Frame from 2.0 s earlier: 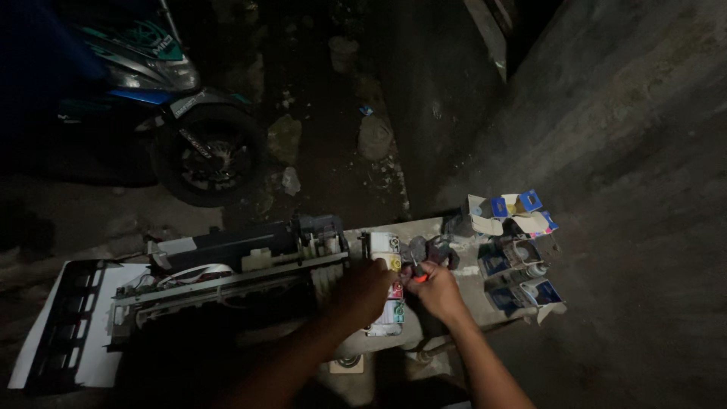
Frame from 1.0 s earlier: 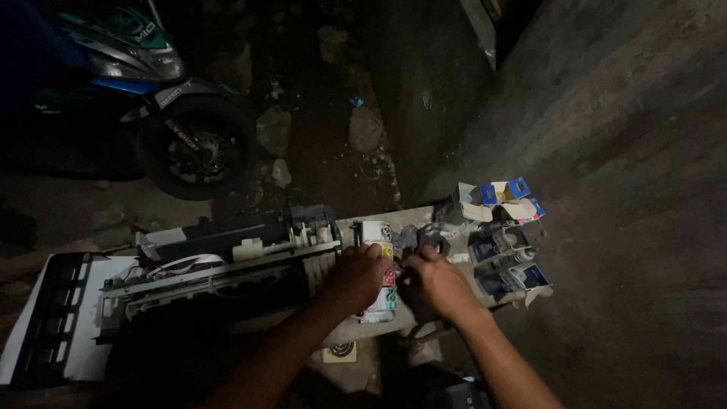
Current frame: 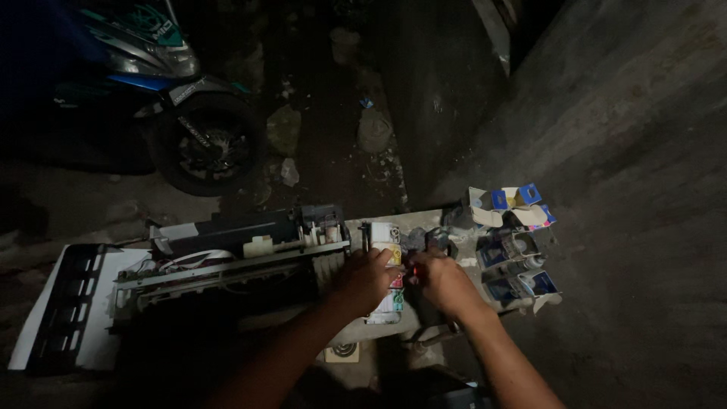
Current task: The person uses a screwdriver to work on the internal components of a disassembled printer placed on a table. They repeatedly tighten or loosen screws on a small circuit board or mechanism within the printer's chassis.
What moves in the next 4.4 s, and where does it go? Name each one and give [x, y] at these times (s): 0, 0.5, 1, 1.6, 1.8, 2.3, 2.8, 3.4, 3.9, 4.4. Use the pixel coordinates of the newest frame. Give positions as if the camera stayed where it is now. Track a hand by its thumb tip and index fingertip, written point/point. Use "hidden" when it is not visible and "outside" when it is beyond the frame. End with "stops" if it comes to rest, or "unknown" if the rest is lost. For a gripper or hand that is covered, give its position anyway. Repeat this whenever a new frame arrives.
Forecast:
left hand: [392, 282]/[399, 271] [386, 291]/[384, 272] [384, 275]/[383, 266] [386, 277]/[388, 266] [388, 276]/[384, 268] [384, 273]/[386, 270] [387, 281]/[386, 273] [385, 273]/[386, 267] [383, 275]/[385, 268] [388, 274]/[392, 267]
right hand: [423, 282]/[412, 258] [421, 266]/[425, 266] [417, 273]/[411, 263] [423, 288]/[411, 268] [418, 284]/[408, 269] [415, 280]/[413, 271] [418, 271]/[420, 268] [418, 285]/[414, 275] [418, 283]/[411, 270] [410, 274]/[412, 265]

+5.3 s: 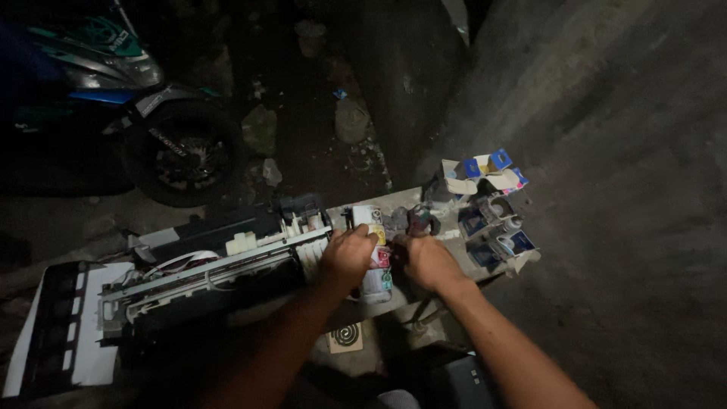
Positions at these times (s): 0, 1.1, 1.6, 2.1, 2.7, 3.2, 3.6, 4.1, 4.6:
orange-handled hand tool: hidden [398, 255] [425, 250] [405, 245] [403, 241] [416, 246] [403, 252] [395, 246] [393, 245]
small ink-stained rag: [398, 252] [395, 258] [391, 254] [391, 254] [391, 254] [391, 254] [389, 247] [390, 246] [386, 242]
right hand: [410, 261]/[396, 238] [407, 265]/[396, 248] [415, 257]/[418, 240] [398, 257]/[405, 256] [393, 253]/[396, 248] [406, 250]/[419, 237] [403, 256]/[408, 242] [396, 250]/[395, 240] [407, 258]/[390, 233]

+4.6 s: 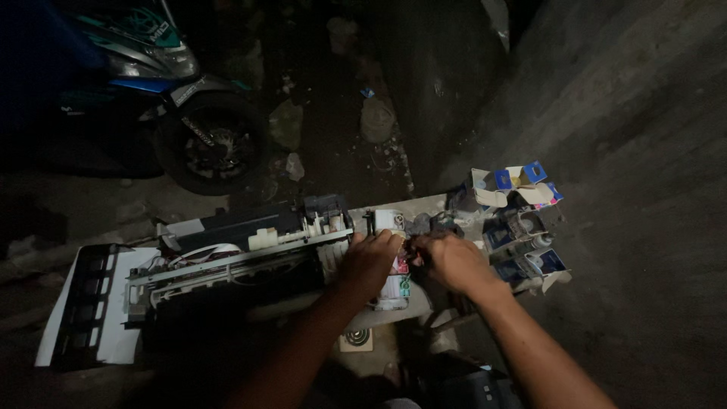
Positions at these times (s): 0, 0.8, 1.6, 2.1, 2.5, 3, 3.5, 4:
orange-handled hand tool: [416, 254] hidden hidden hidden hidden [413, 238] [404, 242] [418, 250]
left hand: [391, 268]/[395, 245] [388, 266]/[392, 254] [390, 265]/[392, 256] [388, 270]/[389, 261] [387, 263]/[388, 259] [388, 263]/[389, 262] stops
right hand: [430, 269]/[414, 241] [427, 249]/[422, 248] [429, 247]/[422, 247] [422, 265]/[425, 262] [413, 254]/[407, 254] [412, 249]/[408, 226] [418, 259]/[400, 231] [411, 259]/[416, 242]

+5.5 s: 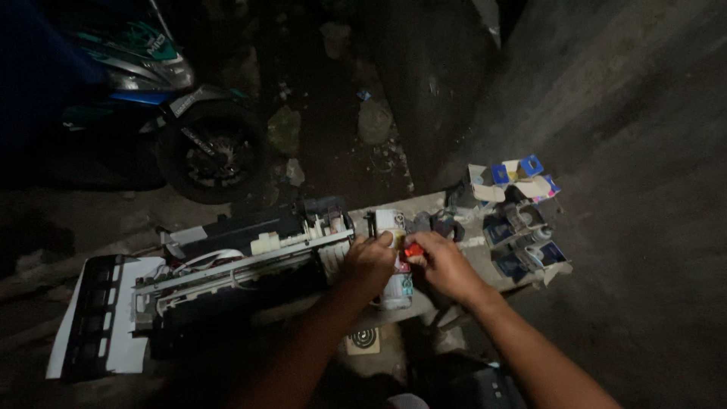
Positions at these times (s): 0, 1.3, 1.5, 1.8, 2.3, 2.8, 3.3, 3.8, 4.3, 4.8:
orange-handled hand tool: [412, 250] [405, 243] [410, 250] [413, 245] [413, 236] [412, 238] [412, 251] [445, 230] [441, 245] [446, 262]
small ink-stained rag: hidden hidden hidden hidden hidden hidden hidden [422, 246] [426, 243] [424, 260]
left hand: [389, 261]/[387, 264] [394, 252]/[397, 249] [386, 258]/[385, 260] [388, 262]/[387, 263] [387, 262]/[387, 265] [385, 266]/[382, 269] [384, 262]/[386, 262] [392, 258]/[387, 263] [394, 257]/[389, 262] [382, 261]/[388, 255]
right hand: [422, 261]/[408, 241] [419, 258]/[398, 233] [417, 259]/[404, 242] [425, 255]/[410, 233] [423, 253]/[409, 234] [412, 246]/[409, 233] [417, 258]/[408, 240] [436, 236]/[442, 218] [435, 253]/[435, 241] [439, 271]/[438, 253]

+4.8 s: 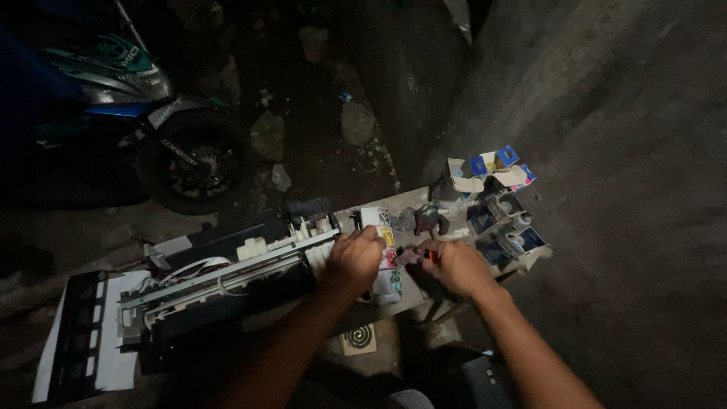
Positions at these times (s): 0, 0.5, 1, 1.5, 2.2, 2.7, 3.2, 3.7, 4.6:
orange-handled hand tool: [431, 256] [423, 261] [425, 262] [420, 257] [420, 253] [414, 258] [422, 252] [415, 257] [414, 260]
left hand: [368, 259]/[374, 253] [382, 271]/[393, 259] [385, 273]/[393, 267] [390, 268]/[390, 246] [389, 266]/[382, 255] [392, 274]/[386, 245] [386, 287]/[393, 262] [388, 280]/[385, 259] [385, 278]/[380, 267]

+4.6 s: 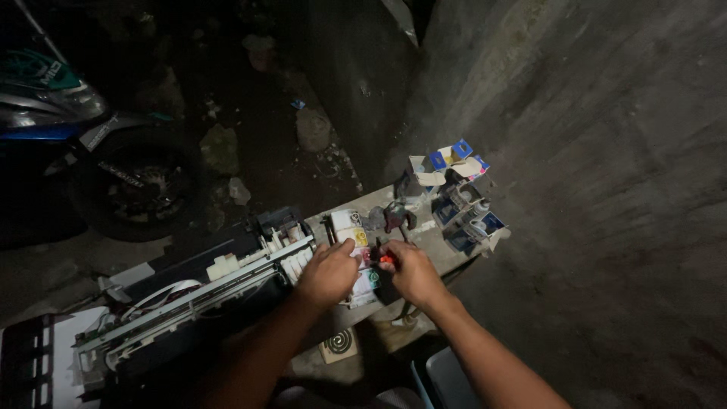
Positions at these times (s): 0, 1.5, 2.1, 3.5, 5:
orange-handled hand tool: [385, 259] [384, 256] [391, 248] [377, 252] [393, 243]

